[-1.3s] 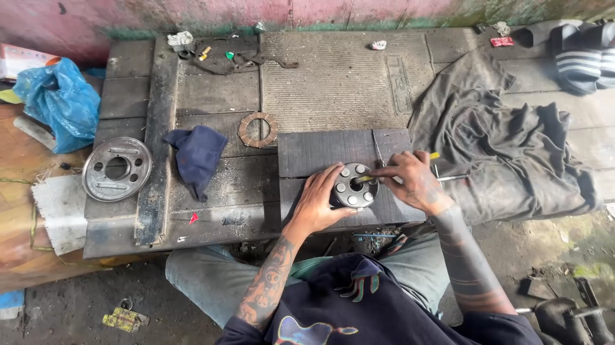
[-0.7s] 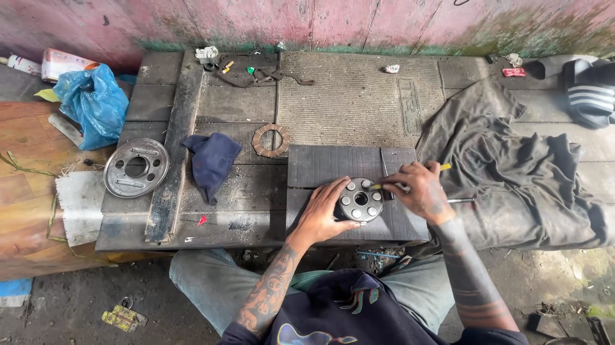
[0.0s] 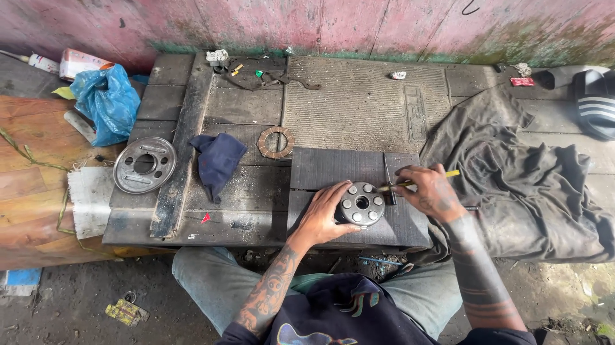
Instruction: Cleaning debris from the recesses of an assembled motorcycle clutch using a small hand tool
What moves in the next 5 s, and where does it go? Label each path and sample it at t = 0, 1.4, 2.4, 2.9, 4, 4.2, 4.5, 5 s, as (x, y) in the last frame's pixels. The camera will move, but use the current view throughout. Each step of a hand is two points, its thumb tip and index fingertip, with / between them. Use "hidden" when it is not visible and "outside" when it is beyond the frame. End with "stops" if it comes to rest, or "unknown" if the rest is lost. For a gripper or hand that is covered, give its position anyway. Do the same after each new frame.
small yellow-handled brush: (417, 182) (402, 188) (403, 182) (413, 178) (397, 185) (399, 181) (402, 179) (418, 188)
right hand: (394, 191)/(399, 185) (376, 199)/(380, 194) (378, 196)/(383, 188) (388, 189)/(395, 182) (374, 197)/(382, 191) (375, 193)/(382, 187) (379, 192)/(388, 185) (389, 198)/(399, 194)

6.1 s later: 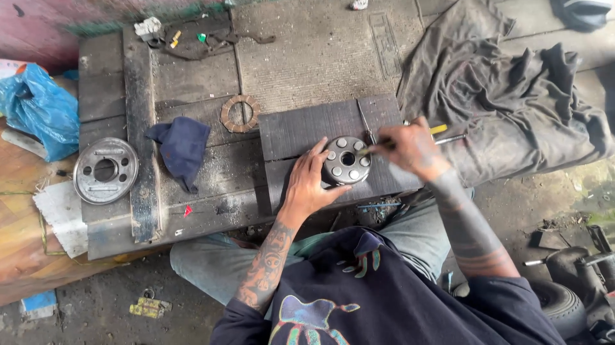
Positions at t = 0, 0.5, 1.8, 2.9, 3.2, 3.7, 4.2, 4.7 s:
small yellow-handled brush: (402, 141) (405, 135) (400, 150) (399, 135) (394, 135) (397, 134) (388, 137) (398, 154)

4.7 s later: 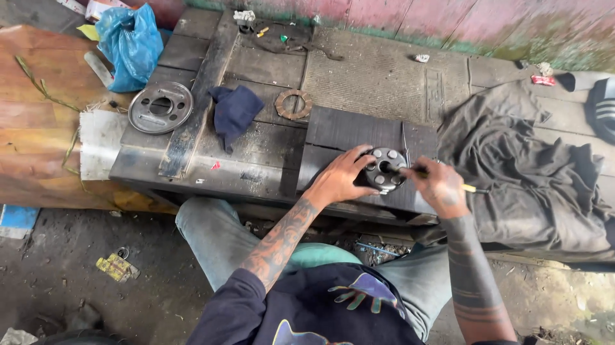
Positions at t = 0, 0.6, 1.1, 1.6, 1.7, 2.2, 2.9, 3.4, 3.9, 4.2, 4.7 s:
round metal clutch assembly: (384, 169) (383, 171) (387, 173) (389, 170) (388, 167) (400, 172) (395, 165) stops
small yellow-handled brush: (430, 178) (433, 177) (430, 177) (436, 181) (442, 182) (459, 185) (452, 177) (455, 173) (467, 175) (455, 175) (451, 171)
left hand: (375, 194)/(375, 162) (381, 199)/(375, 166) (387, 199)/(377, 164) (385, 200)/(377, 157) (384, 197)/(378, 152) (388, 199)/(389, 154) (386, 192)/(384, 148) (386, 191)/(384, 147) (387, 189)/(385, 144) stops
right hand: (405, 173)/(415, 174) (405, 167)/(418, 170) (400, 169)/(410, 169) (410, 167)/(421, 173) (418, 168)/(429, 173) (430, 172)/(439, 172) (423, 164)/(435, 166) (426, 161)/(439, 166) (439, 161)/(451, 167) (424, 164)/(437, 170) (421, 163)/(432, 167)

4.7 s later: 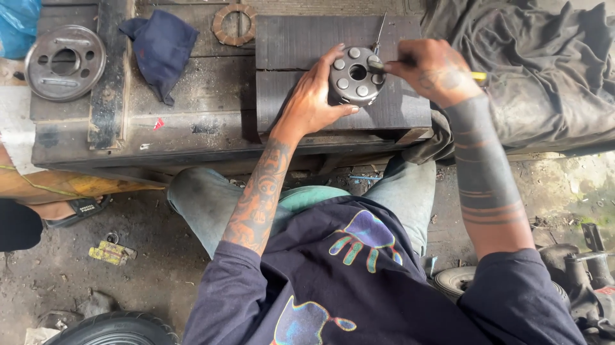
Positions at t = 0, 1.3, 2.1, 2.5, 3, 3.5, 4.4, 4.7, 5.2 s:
small yellow-handled brush: (427, 72) hidden (406, 98) (416, 110) (406, 97) (388, 59) (382, 62) (395, 55) (398, 63)

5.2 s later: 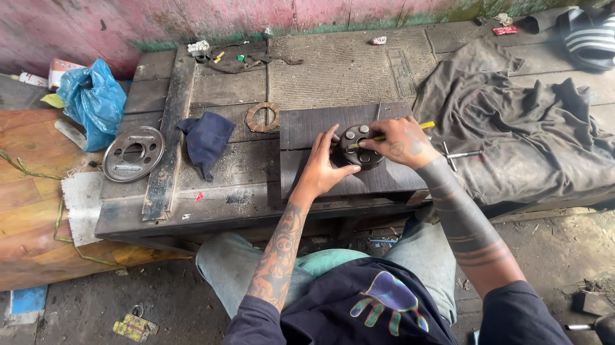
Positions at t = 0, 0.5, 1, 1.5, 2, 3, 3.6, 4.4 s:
round metal clutch assembly: (361, 147) (355, 147) (361, 144) (357, 140) (356, 138) (355, 135) (339, 164) (340, 162)
small yellow-handled brush: (390, 136) (378, 138) (388, 132) (394, 127) (389, 128) (423, 203) (362, 159) (394, 169)
left hand: (357, 171)/(337, 127) (357, 172)/(336, 125) (355, 170)/(342, 135) (353, 167)/(334, 129) (351, 164)/(333, 127) (354, 151)/(358, 126) (330, 153)/(331, 149) (315, 148)/(330, 148)
right hand: (362, 145)/(376, 142) (353, 146)/(367, 141) (360, 145)/(371, 140) (365, 141)/(375, 137) (363, 143)/(370, 139) (413, 194)/(408, 199) (361, 171)/(355, 157) (374, 168)/(373, 170)

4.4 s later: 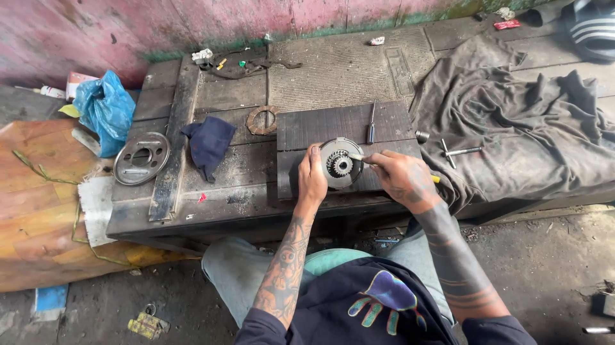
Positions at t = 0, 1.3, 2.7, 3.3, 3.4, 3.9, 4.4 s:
round metal clutch assembly: (340, 163) (340, 170) (340, 175) (343, 177) (344, 177) (339, 169) (336, 161)
small yellow-handled brush: (393, 167) (376, 132) (365, 134) (379, 152) (389, 159) (372, 179) (367, 172)
left hand: (314, 150)/(330, 149) (312, 153)/(338, 146) (307, 153)/(341, 148) (322, 158)/(341, 148) (326, 159)/(337, 146) (322, 154)/(328, 141) (315, 153)/(320, 139)
right hand: (373, 167)/(373, 169) (352, 156)/(357, 156) (349, 163)/(348, 161) (363, 162)/(362, 161) (367, 165)/(366, 165) (366, 180)/(362, 172) (363, 174)/(357, 168)

